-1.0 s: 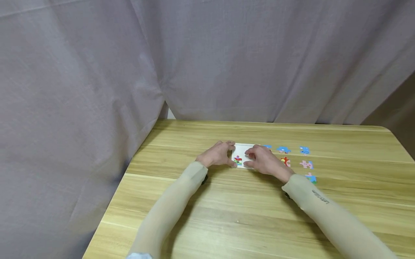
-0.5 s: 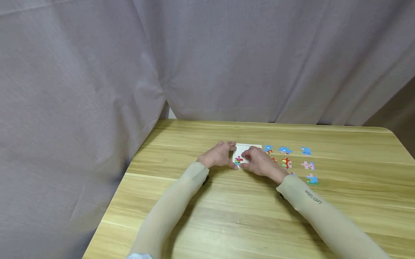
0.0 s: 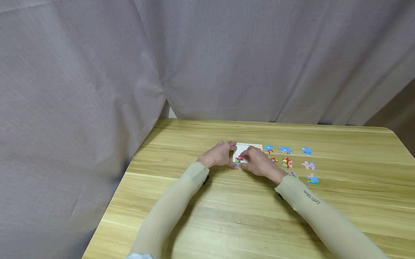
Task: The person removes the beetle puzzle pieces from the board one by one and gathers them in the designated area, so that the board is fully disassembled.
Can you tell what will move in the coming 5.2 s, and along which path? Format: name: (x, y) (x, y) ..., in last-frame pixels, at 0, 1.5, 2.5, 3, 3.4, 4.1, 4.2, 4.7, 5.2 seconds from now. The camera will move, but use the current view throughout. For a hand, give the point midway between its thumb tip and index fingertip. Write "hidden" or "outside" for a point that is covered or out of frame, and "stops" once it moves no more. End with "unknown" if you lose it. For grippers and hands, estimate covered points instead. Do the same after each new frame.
red, green and blue puzzle piece: (239, 161) (240, 160) (239, 159) (239, 159) (243, 159) (256, 162) (258, 163) (269, 167) (271, 171)
right hand: (247, 164) (246, 162) (247, 161) (248, 161) (252, 161) (264, 164) (266, 164) (277, 170) (279, 173)

